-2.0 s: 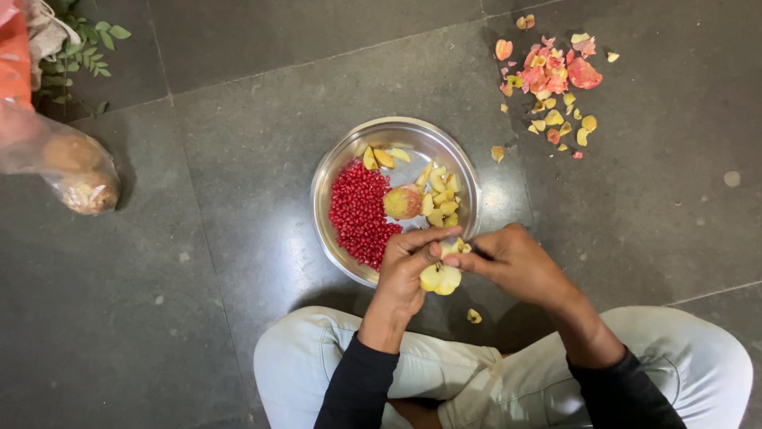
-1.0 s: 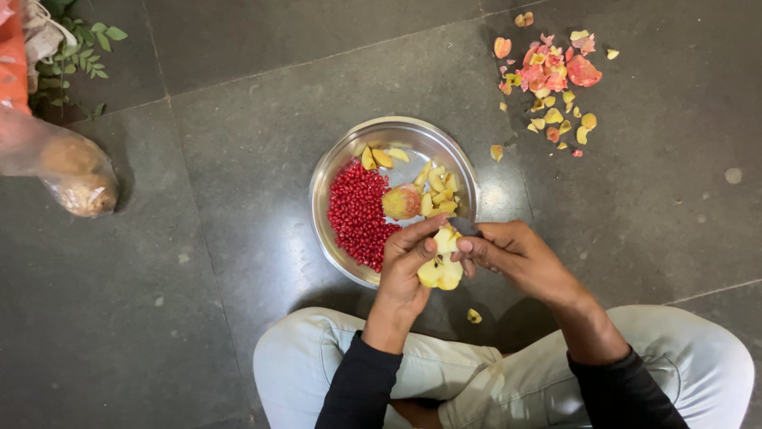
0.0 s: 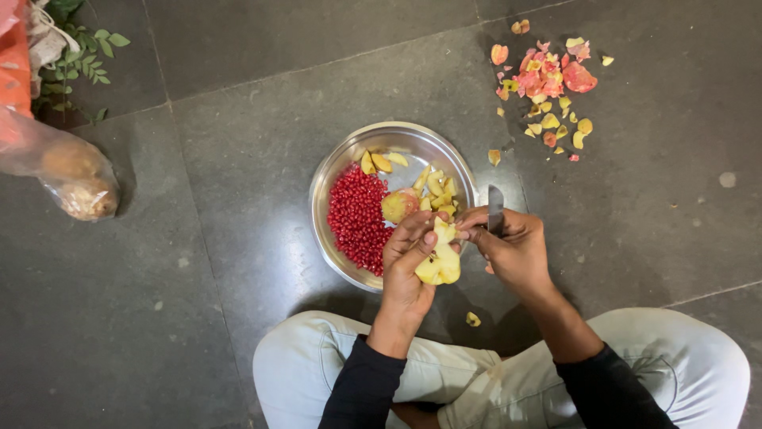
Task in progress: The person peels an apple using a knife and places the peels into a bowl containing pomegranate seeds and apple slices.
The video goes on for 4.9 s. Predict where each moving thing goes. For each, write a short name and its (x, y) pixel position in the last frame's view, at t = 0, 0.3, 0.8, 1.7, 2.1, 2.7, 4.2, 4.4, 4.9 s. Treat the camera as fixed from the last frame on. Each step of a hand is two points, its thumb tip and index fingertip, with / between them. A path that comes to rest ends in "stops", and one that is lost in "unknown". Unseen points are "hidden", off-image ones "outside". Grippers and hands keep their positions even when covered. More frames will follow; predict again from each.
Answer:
yellow apple half: (441, 257) (437, 259) (439, 269) (441, 270) (435, 272) (431, 282) (427, 250) (428, 245) (430, 244)
knife with orange handle: (495, 224) (498, 222) (493, 222) (520, 211) (488, 212) (469, 246) (619, 144) (624, 139) (644, 146)
left hand: (432, 235)/(430, 216) (435, 236)/(431, 213) (447, 240)/(448, 228) (443, 235)/(451, 230) (437, 235)/(445, 233) (443, 251)/(450, 254) (420, 212)/(427, 202) (414, 208)/(425, 194) (390, 202)/(440, 192)
right hand: (470, 232)/(463, 227) (465, 228)/(462, 216) (460, 231)/(461, 225) (492, 213)/(487, 205) (507, 217)/(490, 200) (450, 265)/(466, 254) (618, 147)/(620, 139) (611, 131)/(623, 153) (632, 148)/(628, 131)

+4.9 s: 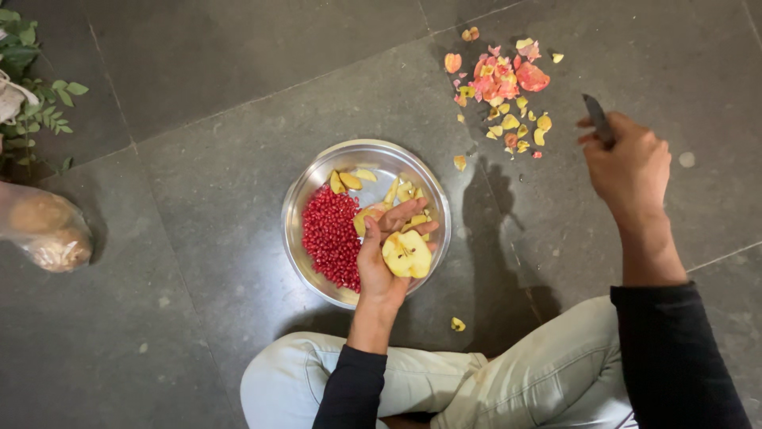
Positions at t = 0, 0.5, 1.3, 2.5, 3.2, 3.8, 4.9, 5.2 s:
yellow apple half: (407, 254) (414, 251) (464, 196) (459, 188) (456, 201) (449, 203) stops
knife with orange handle: (606, 135) (482, 220) (531, 204) (524, 192) (507, 196) (513, 193) (495, 202) (479, 212)
left hand: (362, 217)/(413, 201) (361, 210)/(400, 225) (422, 163)/(472, 163) (425, 167)/(457, 153) (432, 176)/(455, 153) (427, 189)/(442, 160) (427, 186)/(446, 169) (429, 194)/(445, 174)
right hand: (595, 137)/(589, 122) (489, 233)/(475, 218) (528, 212)/(520, 201) (528, 198)/(520, 187) (504, 203)/(500, 178) (514, 199)/(512, 181) (501, 207)/(500, 202) (482, 218)/(484, 214)

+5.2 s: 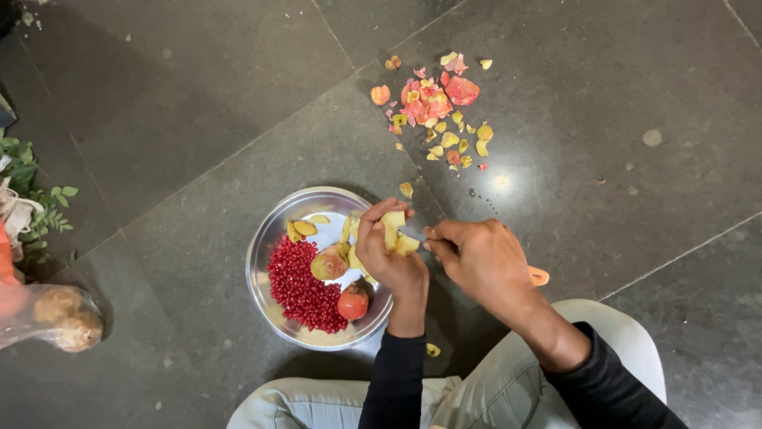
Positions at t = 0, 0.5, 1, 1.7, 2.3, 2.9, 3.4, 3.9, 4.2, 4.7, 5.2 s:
yellow apple half: (398, 234) (401, 236) (392, 239) (398, 236) (394, 239) (405, 225) (405, 182) (407, 182) (408, 178) (406, 170) (421, 197)
knife with orange handle: (426, 238) (430, 237) (423, 249) (422, 243) (427, 238) (437, 225) (467, 168) (478, 190) (499, 178) (471, 206) (486, 164)
left hand: (378, 227)/(392, 203) (380, 231)/(400, 207) (372, 240)/(387, 212) (374, 216)/(389, 219) (372, 203)/(404, 204) (375, 202)/(394, 202) (372, 163)/(394, 154) (380, 160)/(399, 150) (380, 154)/(399, 146) (364, 161)/(408, 151) (365, 179)/(423, 156)
right hand: (430, 245)/(433, 239) (435, 241)/(441, 241) (427, 249)/(426, 246) (431, 244)/(435, 248) (434, 241)/(432, 238) (439, 233)/(435, 225) (471, 179)/(474, 167) (475, 191)/(473, 177) (491, 188)/(489, 177) (475, 220)/(471, 216) (492, 176)/(486, 170)

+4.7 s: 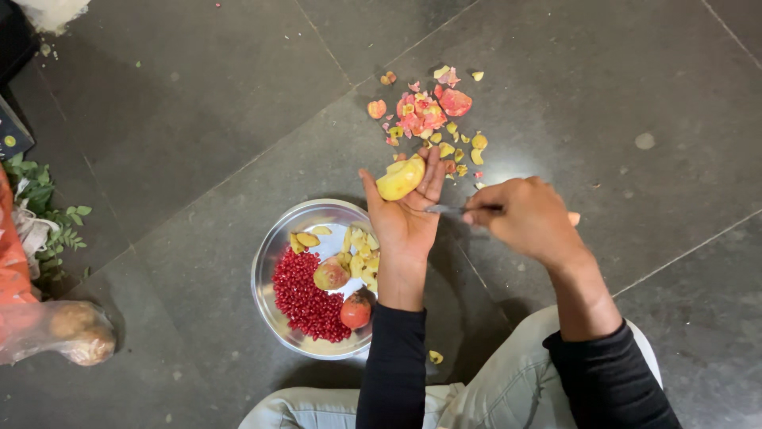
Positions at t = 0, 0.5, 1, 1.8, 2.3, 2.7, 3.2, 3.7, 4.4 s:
yellow apple half: (401, 178) (415, 203) (428, 222) (451, 189) (455, 222) (405, 236) (361, 267) (370, 283) (368, 289)
knife with orange handle: (464, 211) (476, 169) (459, 202) (513, 226) (486, 189) (436, 223) (429, 226) (406, 268) (395, 275)
left hand: (360, 171)/(402, 160) (360, 187)/(415, 163) (363, 190)/(418, 201) (370, 216)/(424, 179) (390, 250)/(419, 204) (380, 247)/(392, 219) (338, 251)/(355, 235) (325, 258)/(360, 242) (332, 257)/(372, 258)
right hand: (468, 224)/(465, 220) (482, 180)/(477, 174) (444, 235)/(440, 202) (476, 184)/(468, 172) (460, 184)/(441, 194) (419, 222)/(421, 209) (433, 221)/(423, 215) (386, 313)/(401, 276) (377, 315)/(398, 282)

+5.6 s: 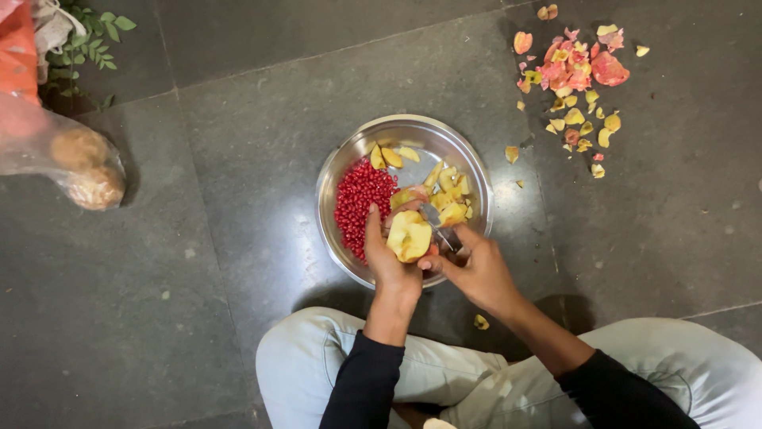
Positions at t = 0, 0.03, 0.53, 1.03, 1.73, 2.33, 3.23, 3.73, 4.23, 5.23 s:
yellow apple half: (410, 236) (410, 236) (412, 240) (418, 242) (426, 239) (421, 242) (416, 233) (419, 233) (413, 231) (406, 246)
knife with orange handle: (449, 237) (449, 237) (446, 244) (444, 245) (453, 259) (446, 264) (464, 236) (472, 226) (457, 237) (437, 246)
left hand: (370, 209)/(414, 206) (369, 208)/(415, 206) (375, 207)/(415, 204) (389, 211)/(427, 216) (385, 210)/(427, 212) (379, 210)/(416, 220) (382, 204)/(415, 205) (382, 202)/(412, 210) (380, 206)/(397, 211) (382, 230)/(400, 195)
right hand: (428, 259)/(435, 236) (425, 262)/(439, 234) (417, 267)/(454, 256) (422, 264)/(448, 263) (421, 268)/(439, 249) (415, 272)/(444, 262) (444, 236)/(463, 250) (464, 240)/(453, 236) (454, 249)/(463, 244) (447, 258)/(447, 247)

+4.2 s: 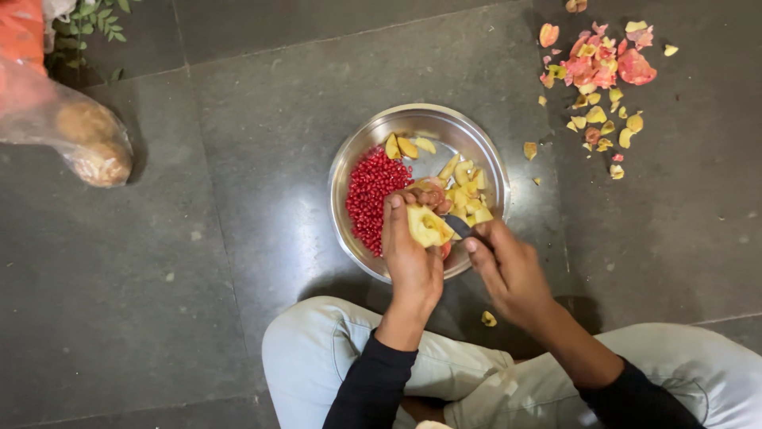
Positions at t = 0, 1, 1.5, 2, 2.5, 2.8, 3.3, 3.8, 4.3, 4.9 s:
yellow apple half: (427, 226) (417, 241) (413, 238) (414, 241) (416, 239) (421, 239) (424, 239) (438, 239) (452, 245) (428, 237)
knife with orange handle: (469, 235) (448, 242) (457, 238) (444, 242) (442, 245) (448, 242) (440, 264) (700, 127) (699, 157) (471, 240)
left hand: (394, 199)/(412, 205) (393, 224)/(413, 188) (389, 222)/(407, 190) (391, 222)/(414, 191) (385, 197)/(430, 196) (379, 206)/(427, 199) (386, 200)/(431, 199) (422, 210)/(432, 202) (438, 224)/(452, 205) (413, 214)/(428, 191)
right hand: (466, 246)/(475, 242) (458, 255)/(458, 244) (467, 254)/(469, 238) (453, 260)/(454, 243) (449, 260)/(445, 250) (444, 255)/(456, 262) (434, 274)/(459, 273) (704, 127)/(680, 141) (678, 132)/(679, 165) (446, 260)/(468, 237)

